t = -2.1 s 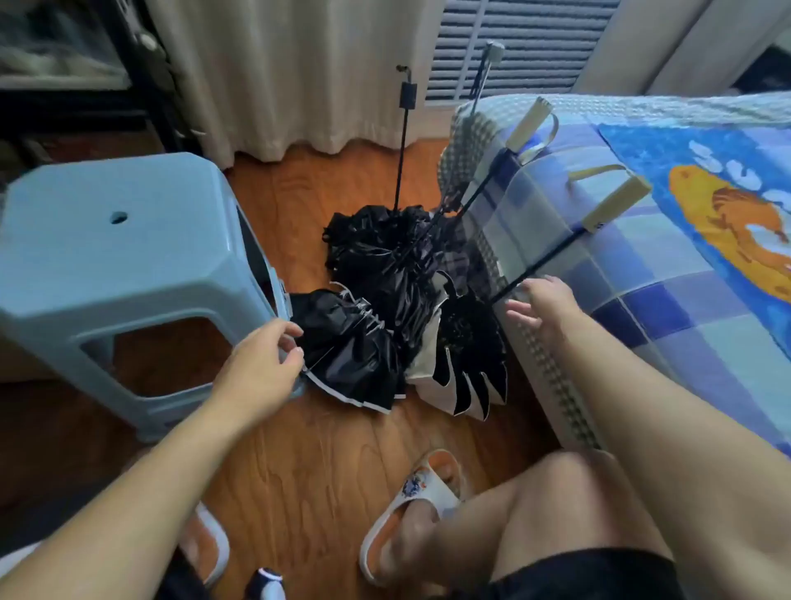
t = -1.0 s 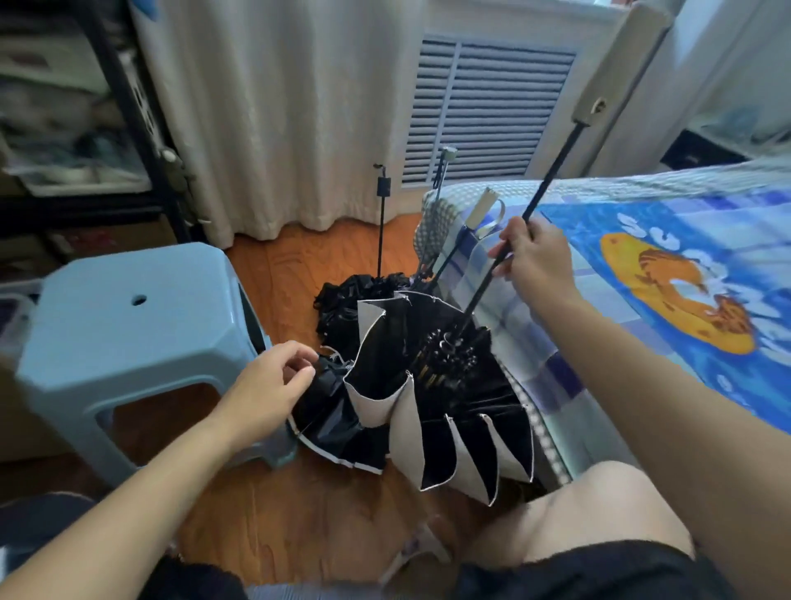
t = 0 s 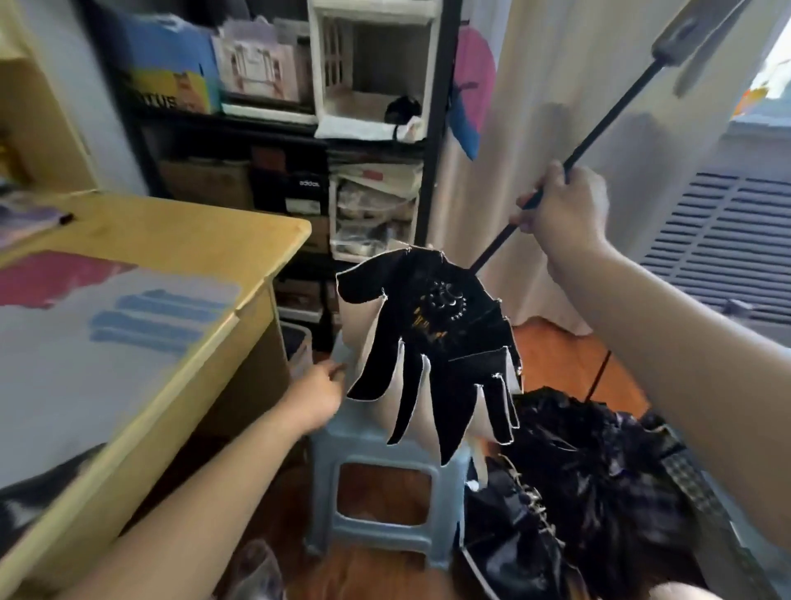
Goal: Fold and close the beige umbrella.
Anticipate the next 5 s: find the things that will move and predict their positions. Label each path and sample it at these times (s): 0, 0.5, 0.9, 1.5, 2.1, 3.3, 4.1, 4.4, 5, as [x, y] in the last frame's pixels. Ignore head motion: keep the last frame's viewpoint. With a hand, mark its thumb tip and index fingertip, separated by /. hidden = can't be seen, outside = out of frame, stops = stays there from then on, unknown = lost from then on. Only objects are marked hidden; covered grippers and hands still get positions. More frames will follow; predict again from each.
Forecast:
beige folding umbrella with black lining: [433, 336] [471, 344] [501, 350] [476, 327] [488, 313] [460, 334] [449, 341] [448, 342] [472, 355]
left hand: [340, 382]/[346, 372] [360, 447]/[380, 404] [392, 361]/[403, 356] [475, 264]/[464, 263] [478, 279]/[481, 281] [463, 303]/[446, 244] [458, 296]/[430, 240] [455, 299]/[432, 242] [481, 318]/[480, 269]
right hand: [562, 168]/[544, 183] [644, 207]/[627, 215] [641, 164]/[616, 183] [538, 49]/[537, 78] outside [478, 194]/[478, 166] [455, 236]/[456, 210] [452, 246]/[450, 218] [488, 259]/[511, 261]

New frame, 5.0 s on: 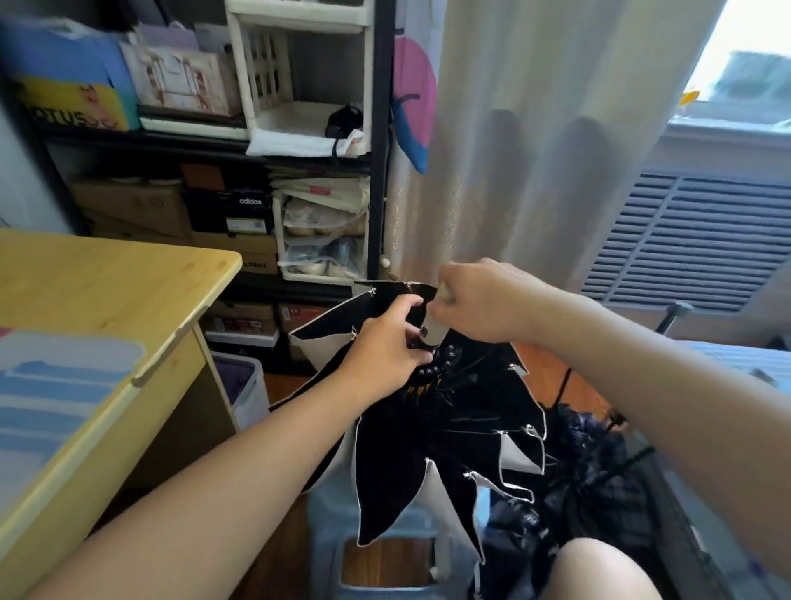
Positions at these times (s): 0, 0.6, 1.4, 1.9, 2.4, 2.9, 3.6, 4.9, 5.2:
beige folding umbrella with black lining: [423, 396] [450, 409] [413, 421] [412, 422] [424, 390] [376, 369] [375, 368] [406, 371] [400, 362]
left hand: [430, 354]/[426, 300] [354, 384]/[347, 367] [317, 456]/[329, 450] [340, 408]/[343, 389] [375, 350]/[383, 318] [386, 307]/[406, 290] [385, 292]/[401, 278] [390, 287]/[404, 275] [383, 290]/[396, 279]
right hand: [431, 295]/[455, 295] [523, 318]/[531, 341] [509, 422]/[500, 426] [510, 395]/[503, 404] [510, 414]/[495, 403] [531, 319]/[517, 317] [456, 359]/[452, 331] [510, 320]/[511, 309] [501, 303]/[497, 307]

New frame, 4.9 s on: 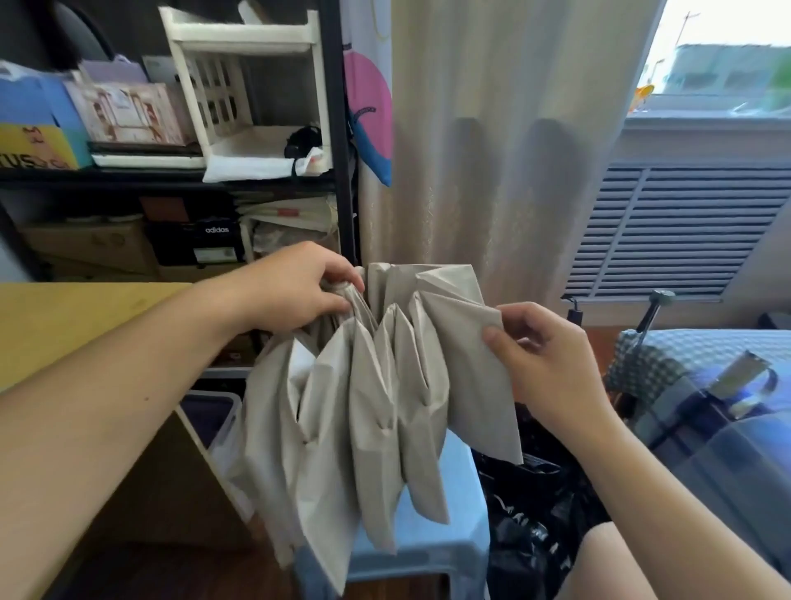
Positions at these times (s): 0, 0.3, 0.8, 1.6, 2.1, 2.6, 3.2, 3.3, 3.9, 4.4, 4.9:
beige folding umbrella with black lining: [377, 396] [369, 387] [392, 329] [407, 491] [408, 486] [406, 483] [410, 486] [410, 482] [409, 473] [410, 470] [404, 487]
left hand: [352, 306]/[366, 292] [345, 310]/[358, 297] [360, 256]/[363, 239] [333, 488]/[343, 467] [329, 481]/[332, 463] [344, 400]/[348, 409] [342, 423]/[326, 413] [338, 422]/[333, 420] [335, 408]/[337, 406] [328, 390]/[331, 382] [364, 529]/[366, 509]
right hand: [483, 329]/[482, 318] [471, 312]/[467, 317] [449, 237]/[454, 232] [370, 437]/[364, 379] [452, 469]/[428, 419] [436, 459]/[411, 391] [470, 474]/[441, 395] [464, 481]/[435, 402] [437, 353]/[443, 357] [440, 379]/[441, 367] [482, 416]/[494, 437]

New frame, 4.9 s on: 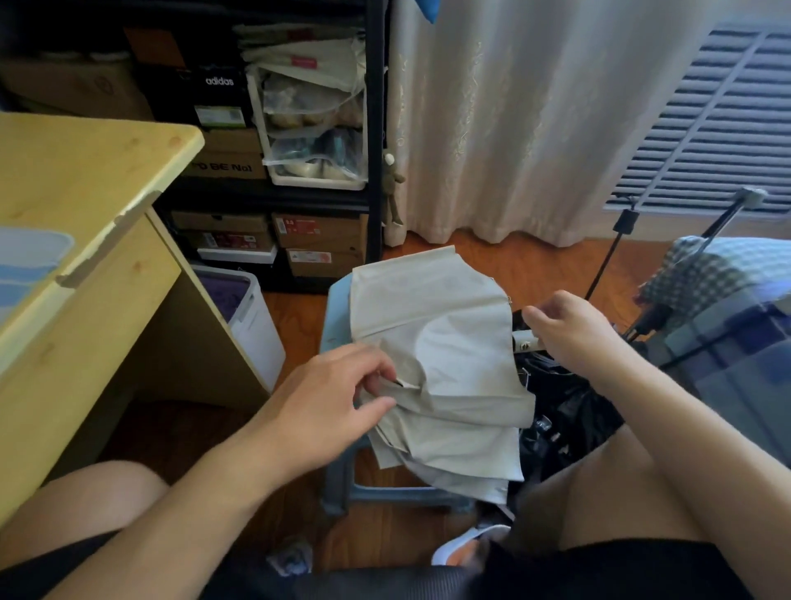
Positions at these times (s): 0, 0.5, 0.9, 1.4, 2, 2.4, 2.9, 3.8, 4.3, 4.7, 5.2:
left hand: [395, 400]/[397, 382] [405, 375]/[406, 376] [367, 343]/[369, 340] [374, 350]/[357, 325] [379, 312]/[375, 312] [365, 291]/[364, 300] [360, 342]/[357, 345] [393, 373]/[395, 375] [389, 364]/[389, 365] [387, 381]/[374, 368] [387, 376]/[387, 365]
right hand: [525, 305]/[534, 328] [517, 393]/[509, 358] [506, 334]/[510, 311] [520, 301]/[514, 300] [517, 263]/[510, 267] [483, 277]/[489, 251] [464, 317]/[461, 299] [520, 366]/[534, 394] [533, 340]/[530, 335] stops

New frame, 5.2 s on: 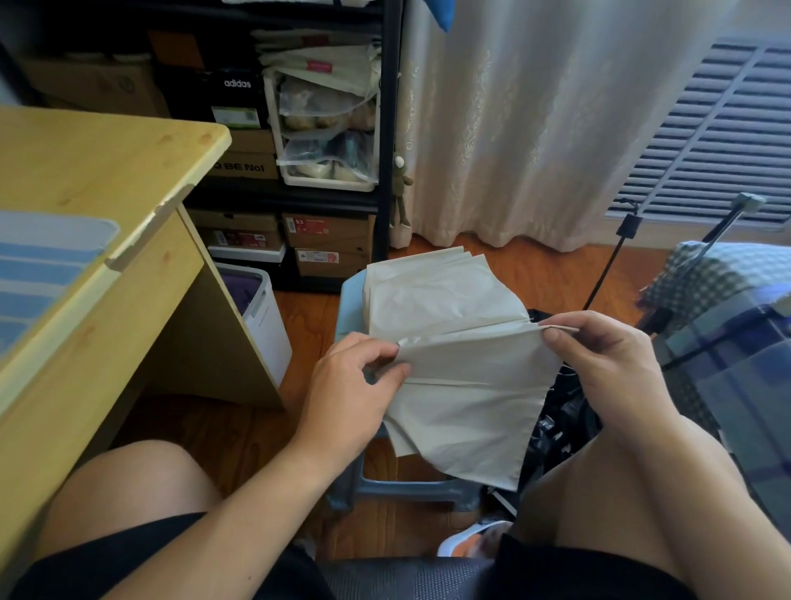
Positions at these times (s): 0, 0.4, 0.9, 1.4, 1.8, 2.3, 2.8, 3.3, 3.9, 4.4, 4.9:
beige folding umbrella with black lining: [460, 356] [466, 355] [465, 357] [465, 356] [465, 357] [465, 356] [451, 347] [451, 347] [452, 347] [454, 338] [445, 328]
left hand: [405, 363]/[405, 353] [412, 363]/[411, 320] [407, 350]/[407, 346] [408, 355]/[401, 337] [418, 361]/[417, 319] [394, 330]/[402, 328] [356, 306]/[350, 308] [394, 340]/[394, 319] [386, 347]/[399, 318] [358, 361]/[373, 313] [366, 327]/[360, 330]
right hand: [545, 330]/[541, 324] [549, 330]/[546, 321] [554, 325]/[548, 319] [559, 325]/[554, 319] [558, 325]/[553, 321] [549, 331]/[544, 307] [479, 292]/[486, 289] [503, 281]/[511, 273] [539, 303]/[530, 296] [526, 300]/[527, 324] [547, 280]/[546, 288]

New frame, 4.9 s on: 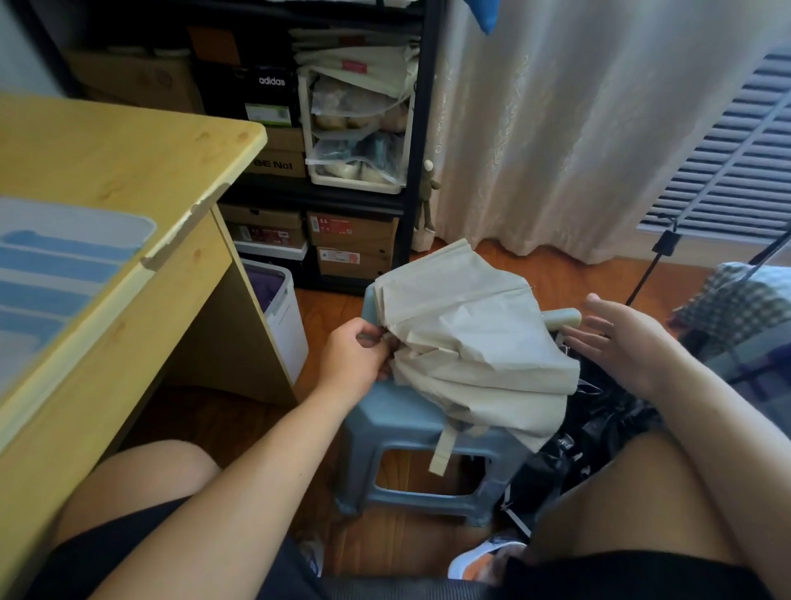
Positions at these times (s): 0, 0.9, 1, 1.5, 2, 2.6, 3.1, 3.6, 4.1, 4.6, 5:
beige folding umbrella with black lining: [472, 341] [479, 345] [480, 346] [483, 345] [483, 348] [485, 349] [472, 332] [468, 331] [466, 326] [470, 327] [475, 327]
left hand: [391, 336]/[384, 338] [428, 381]/[425, 360] [436, 380]/[435, 357] [424, 368]/[427, 366] [424, 378]/[404, 333] [428, 358]/[432, 346] [391, 286]/[394, 284] [429, 340]/[424, 310] [404, 312]/[414, 307] [429, 371]/[429, 368] [436, 374]/[436, 379]
right hand: [583, 298]/[580, 305] [560, 363]/[574, 374] [559, 364]/[576, 378] [562, 379]/[557, 356] [578, 342]/[585, 333] [581, 329]/[584, 323] [491, 263]/[499, 254] [498, 278]/[504, 263] [545, 354]/[544, 327] [558, 341]/[555, 317] [564, 333]/[562, 310]

